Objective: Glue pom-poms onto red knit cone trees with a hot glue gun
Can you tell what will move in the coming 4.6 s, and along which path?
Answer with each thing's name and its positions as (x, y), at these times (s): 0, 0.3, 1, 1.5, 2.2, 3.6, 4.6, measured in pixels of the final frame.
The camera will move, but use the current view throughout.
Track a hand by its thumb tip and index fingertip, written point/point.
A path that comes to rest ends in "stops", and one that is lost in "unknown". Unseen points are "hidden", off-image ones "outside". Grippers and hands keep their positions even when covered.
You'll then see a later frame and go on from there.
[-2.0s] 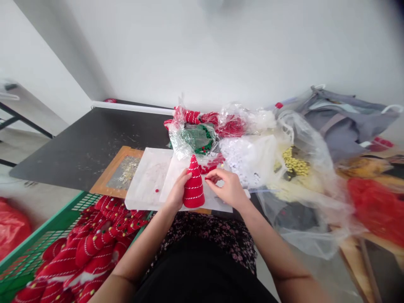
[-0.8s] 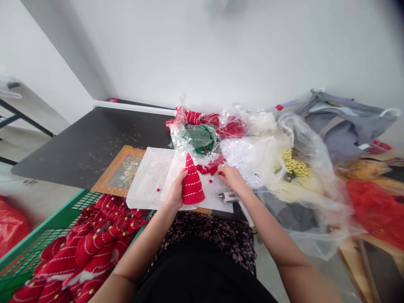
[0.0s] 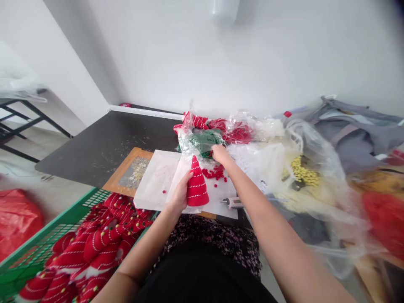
red knit cone tree with white stitching: (197, 185) (199, 186) (202, 189) (198, 188) (203, 187) (225, 184) (211, 181)
small green pom-pom: hidden (211, 156) (211, 162) (206, 174) (211, 174) (234, 172) hidden
small white pom-pom: hidden hidden hidden hidden hidden (230, 184) (215, 179)
left hand: (196, 173)/(197, 174) (198, 173)/(199, 174) (203, 175)/(204, 174) (198, 175)/(198, 175) (204, 174)/(203, 175) (227, 171)/(225, 170) (210, 168)/(212, 168)
right hand: (214, 154)/(210, 153) (214, 158)/(211, 156) (213, 166)/(209, 166) (236, 157)/(233, 158) (228, 168)/(225, 168) (263, 172)/(258, 170) (243, 169)/(242, 168)

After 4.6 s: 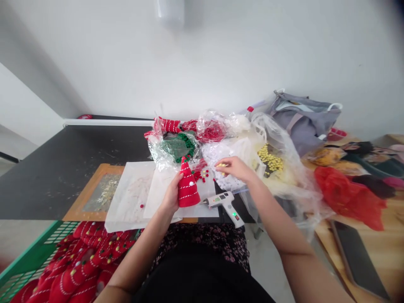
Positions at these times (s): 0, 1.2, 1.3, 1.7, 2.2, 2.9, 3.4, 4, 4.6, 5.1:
handful of yellow pom-poms: (223, 166) hidden hidden (207, 180) stops
small yellow pom-pom: hidden hidden hidden hidden (197, 181) (197, 182) (188, 189) (183, 186) (187, 191) (180, 188)
left hand: (184, 173)/(187, 173) (184, 174)/(189, 173) (184, 173)/(190, 172) (184, 173)/(189, 172) (186, 174)/(192, 172) (189, 174)/(191, 174) (189, 175)/(188, 174) (187, 174)/(192, 173) (193, 178)/(193, 175) (185, 175)/(186, 174)
right hand: (217, 169)/(217, 167) (197, 179)/(196, 177) (197, 179)/(197, 178) (203, 175)/(201, 175) (199, 182)/(197, 183) (199, 182)/(197, 183) (200, 190)/(196, 192) (219, 224)/(216, 231) (200, 189)/(195, 191) (194, 231)/(195, 238)

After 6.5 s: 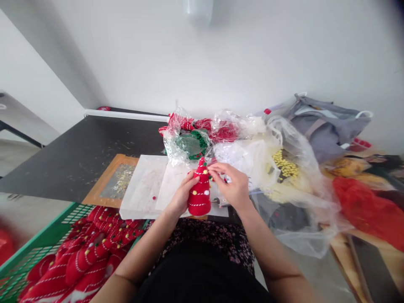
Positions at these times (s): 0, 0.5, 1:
red knit cone tree with white stitching: (200, 191) (14, 292) hidden
left hand: (200, 177)/(201, 171) (18, 259)/(15, 263) (82, 185)/(86, 179)

